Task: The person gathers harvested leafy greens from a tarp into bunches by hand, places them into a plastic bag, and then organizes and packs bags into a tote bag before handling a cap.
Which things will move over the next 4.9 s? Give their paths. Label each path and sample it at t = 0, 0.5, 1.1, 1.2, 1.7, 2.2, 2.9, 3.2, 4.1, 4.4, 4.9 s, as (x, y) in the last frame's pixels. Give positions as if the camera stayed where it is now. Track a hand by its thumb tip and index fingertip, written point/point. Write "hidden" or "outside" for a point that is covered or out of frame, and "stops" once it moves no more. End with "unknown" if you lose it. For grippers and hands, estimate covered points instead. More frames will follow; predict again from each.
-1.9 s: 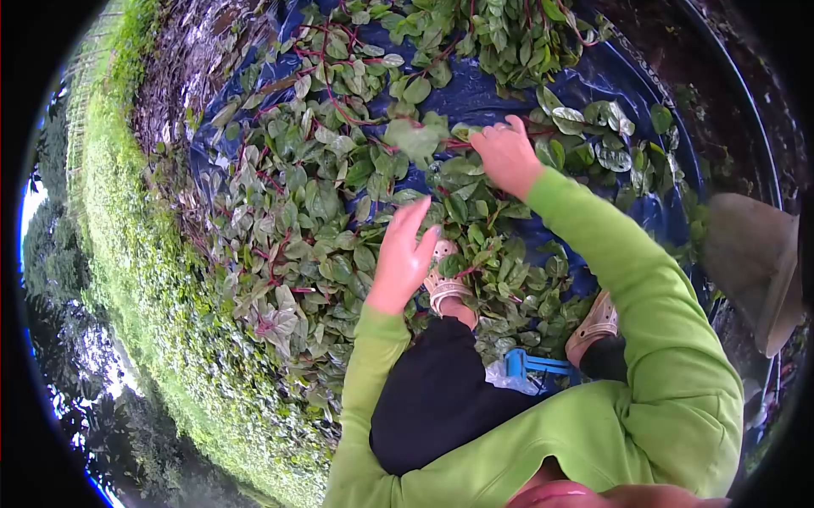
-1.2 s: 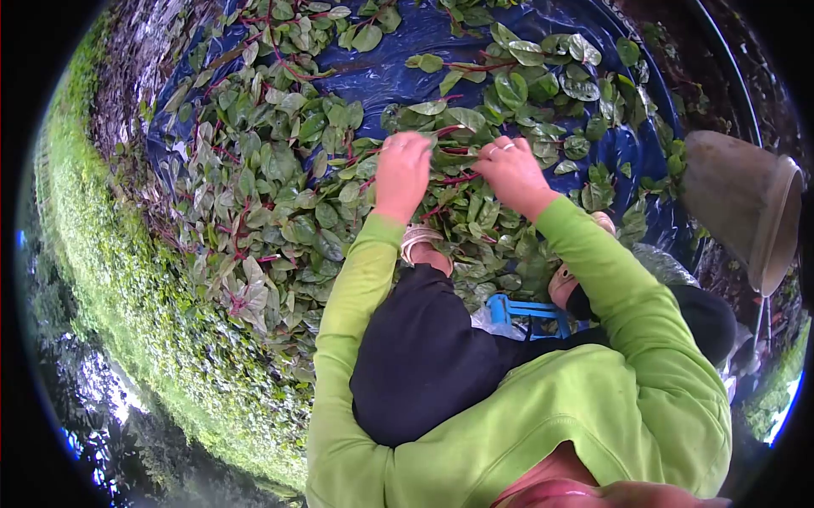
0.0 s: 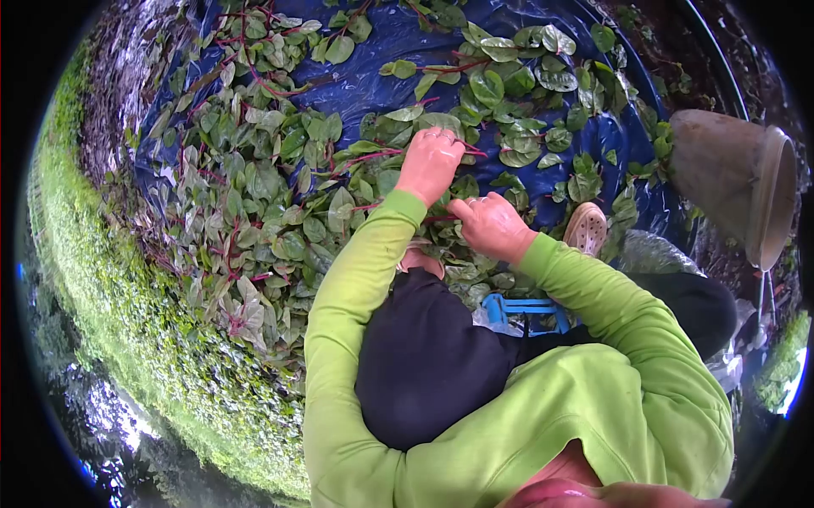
small bunch of red-stemmed greens: (432, 217) (389, 210) (440, 196) (446, 189) (448, 187) (470, 171) (430, 179) (400, 178) (402, 209) (380, 194) (387, 198)
left hand: (454, 158)/(455, 149) (464, 186)/(455, 186) (435, 158)/(435, 151) (443, 157)/(445, 153) (462, 162)/(466, 156) (473, 90)/(473, 82) (358, 142)/(380, 136) (345, 163)/(364, 163) (390, 142)/(391, 123) (343, 112)/(347, 100) (263, 177)/(235, 184)
right hand: (468, 225)/(459, 213) (471, 229)/(466, 221) (472, 190)/(468, 181) (475, 181)/(471, 173) (482, 182)/(476, 174) (522, 168)/(507, 157) (481, 152)/(472, 145) (440, 144)/(427, 139) (442, 187)/(430, 182) (410, 178)/(389, 170) (435, 189)/(422, 177)

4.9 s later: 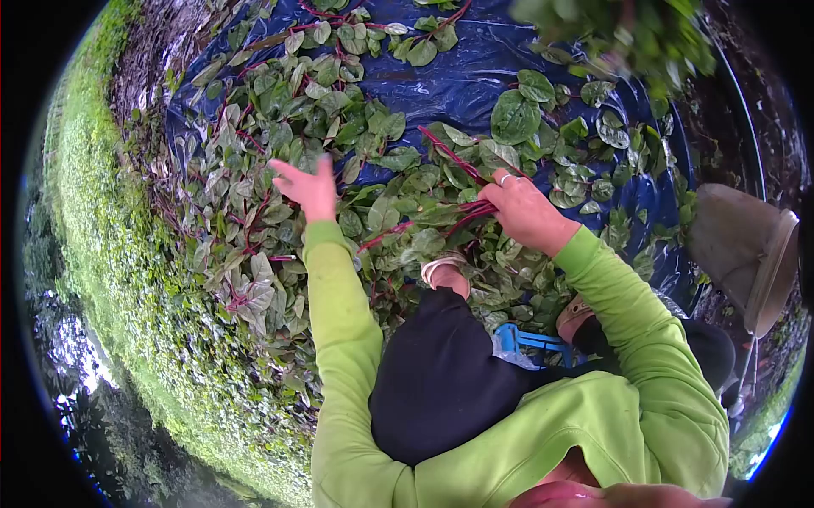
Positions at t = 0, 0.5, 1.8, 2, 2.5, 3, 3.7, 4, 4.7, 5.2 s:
small bunch of red-stemmed greens: (445, 210) (457, 218) (460, 241) (483, 238) (778, 187) (641, 162) (625, 159) hidden hidden hidden
large bunch of red-stemmed greens: (623, 32) (623, 32) (623, 32) (623, 32) (623, 32) (661, 156) (656, 158) (622, 192) (609, 203) (627, 205)
left hand: (314, 155)/(281, 155) (337, 155)/(335, 139) (454, 170)/(457, 169) (473, 198)/(476, 197) (604, 124)/(652, 85) (659, 83)/(639, 75) (636, 124)/(587, 123) (563, 197)/(529, 207) (570, 205)/(538, 216) (574, 230)/(565, 226)
right hand: (496, 211)/(487, 197) (509, 221)/(502, 213) (502, 226)/(496, 217) (522, 236)/(517, 227) (786, 257)/(801, 229) (603, 172)/(602, 165) (584, 169)/(584, 161) (587, 250)/(591, 245) (661, 281)/(669, 284) (602, 232)/(622, 248)

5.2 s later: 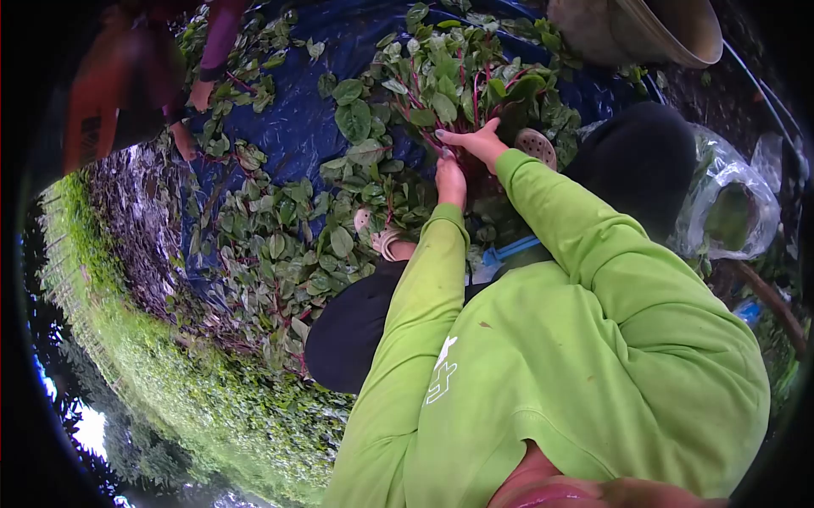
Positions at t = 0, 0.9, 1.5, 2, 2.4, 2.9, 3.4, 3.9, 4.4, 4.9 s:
large bunch of red-stemmed greens: (458, 95) (457, 88) (457, 88) (529, 68) hidden (768, 140) (753, 129) (686, 223) (688, 195) (742, 226)
loose bunch of red-stemmed greens: hidden hidden hidden hidden (667, 299) (667, 299) (667, 299) (667, 299) (667, 299) (393, 126)
clear plastic bag: (728, 203) (728, 203) (728, 203) (728, 203) (728, 203) (681, 183) (676, 212) (692, 210) (713, 228) (735, 186)
left hand: (444, 148)/(450, 149) (483, 151)/(467, 138) (447, 161)/(449, 160) (432, 141)/(397, 117) (737, 220)/(701, 163) (702, 147)/(704, 152) (714, 90)/(710, 106) (742, 71)/(736, 90) (779, 161)/(770, 150) (388, 113)/(365, 118)
right hand: (440, 135)/(502, 123) (466, 133)/(479, 123) (461, 143)/(479, 121) (559, 121)/(543, 105) unknown

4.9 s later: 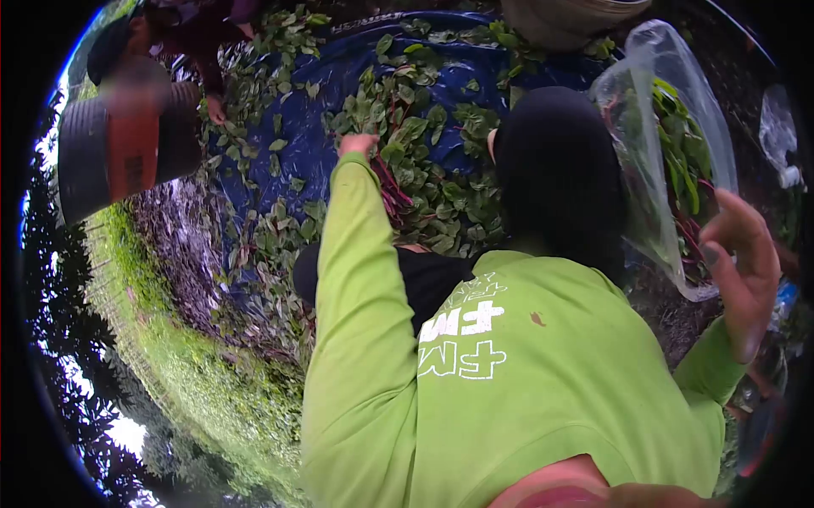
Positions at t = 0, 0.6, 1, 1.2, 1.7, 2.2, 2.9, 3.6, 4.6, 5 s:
loose bunch of red-stemmed greens: (388, 146) (392, 137) (395, 115) (392, 85) (390, 90) (708, 129) (699, 138) (644, 141) hidden hidden
clear plastic bag: (668, 159) (668, 159) (668, 159) (668, 159) (668, 159) (671, 172) (673, 185) (692, 185) (653, 142) (673, 101)
left hand: (377, 135)/(361, 142) (381, 186)/(392, 193) (380, 183)/(383, 176) (384, 181)/(387, 177) (362, 111)/(399, 109) (418, 40)/(413, 15) (675, 83)/(647, 66) (706, 71)/(700, 75) outside outside
right hand: (705, 259)/(723, 191) (381, 173)/(409, 169) (405, 140)/(410, 134) (399, 116)/(403, 109) (398, 118)/(397, 109) (775, 152)/(749, 82) (721, 187)/(726, 157) (664, 191)/(672, 146) (785, 217)/(781, 199) unknown

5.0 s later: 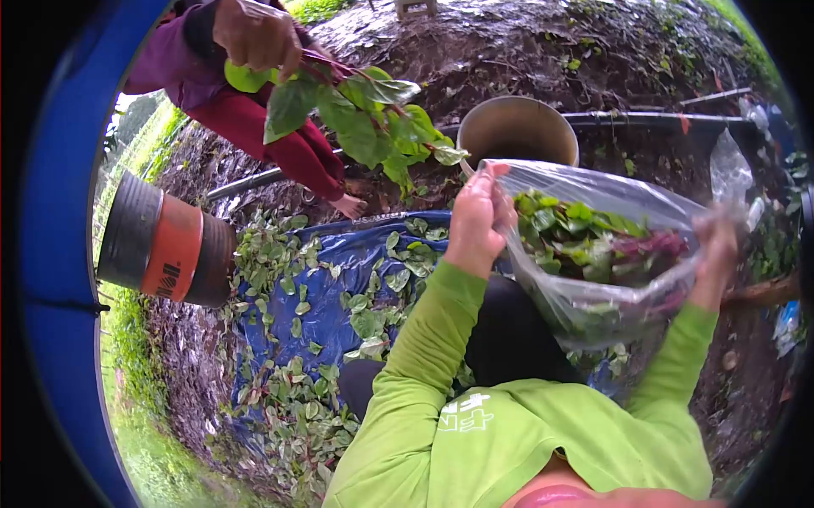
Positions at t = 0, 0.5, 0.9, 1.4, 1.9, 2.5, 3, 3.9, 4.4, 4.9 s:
slim bunch of broad-leaved greens: (356, 112) (356, 112) (356, 112) (527, 178) (593, 235) (593, 234) (607, 261) hidden hidden hidden
clear plastic bag: (598, 248) (545, 232) (563, 267) (577, 272) (585, 263) (576, 254) (577, 266) stops
left hand: (485, 165)/(504, 168) (501, 187)/(513, 192) (487, 212)/(495, 215) (498, 202)/(516, 203) (536, 188)/(547, 189) (529, 181)/(539, 183) (526, 216)/(506, 192) (390, 340)/(385, 326) (415, 252)/(417, 249) (467, 131)/(464, 124)

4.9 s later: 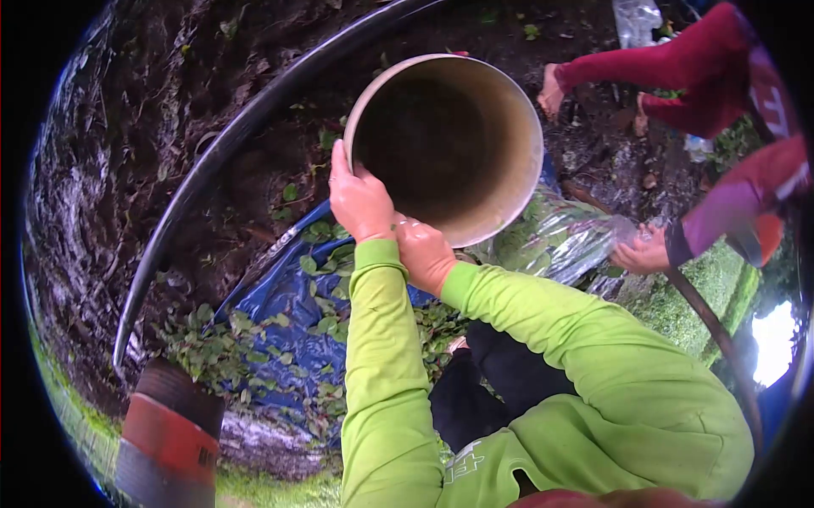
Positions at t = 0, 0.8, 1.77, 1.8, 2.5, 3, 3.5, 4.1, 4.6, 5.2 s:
left hand: (357, 162)/(338, 143) (339, 152)/(348, 143) unknown
right hand: (397, 241)/(395, 224) (340, 147)/(343, 173) unknown

